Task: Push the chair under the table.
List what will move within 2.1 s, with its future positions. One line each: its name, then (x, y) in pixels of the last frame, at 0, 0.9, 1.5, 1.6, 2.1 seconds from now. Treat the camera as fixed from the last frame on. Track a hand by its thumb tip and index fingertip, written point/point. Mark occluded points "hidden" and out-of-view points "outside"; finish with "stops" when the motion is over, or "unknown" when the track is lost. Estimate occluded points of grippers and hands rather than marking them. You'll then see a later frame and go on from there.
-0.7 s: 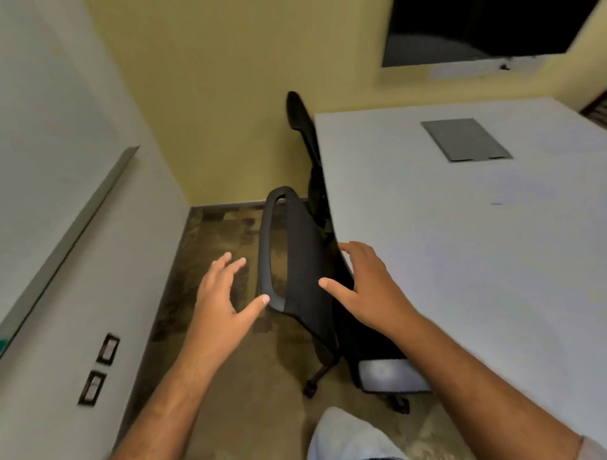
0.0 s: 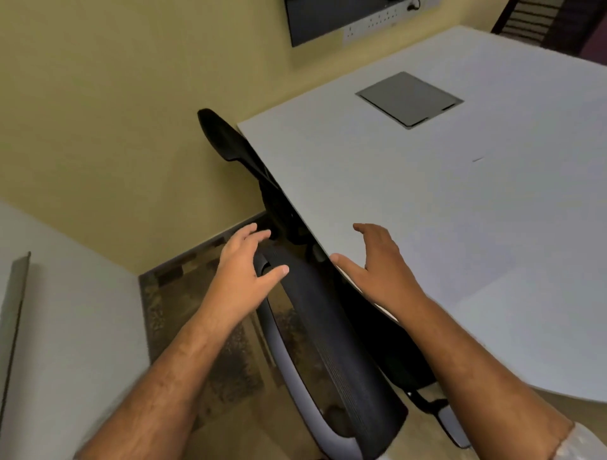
left hand: (285, 262)/(270, 226) (290, 174)/(296, 155) (299, 139)/(303, 127) (306, 135)/(311, 124) (326, 116)/(337, 104)
right hand: (333, 254)/(356, 223) (313, 179)/(351, 172) (333, 155)/(359, 151) (335, 151)/(360, 148) (344, 121)/(363, 122)

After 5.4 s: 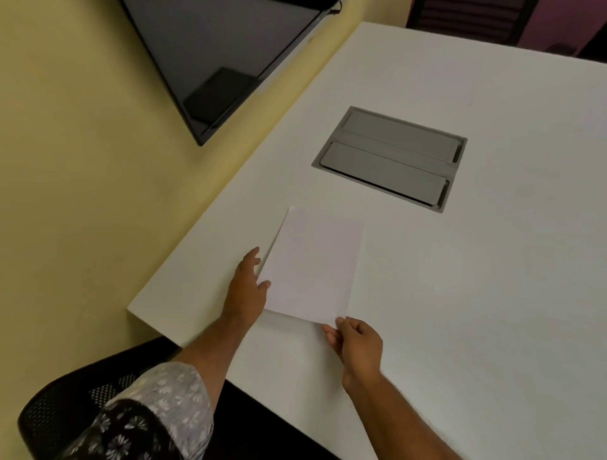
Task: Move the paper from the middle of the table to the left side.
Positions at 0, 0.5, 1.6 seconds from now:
white sheet of paper: (313, 265) (316, 278) (292, 280)
left hand: (266, 287)/(259, 254) (271, 322)/(265, 289) (269, 333)/(249, 288)
right hand: (338, 325)/(336, 324) (316, 345)/(316, 349) (291, 360)/(314, 320)

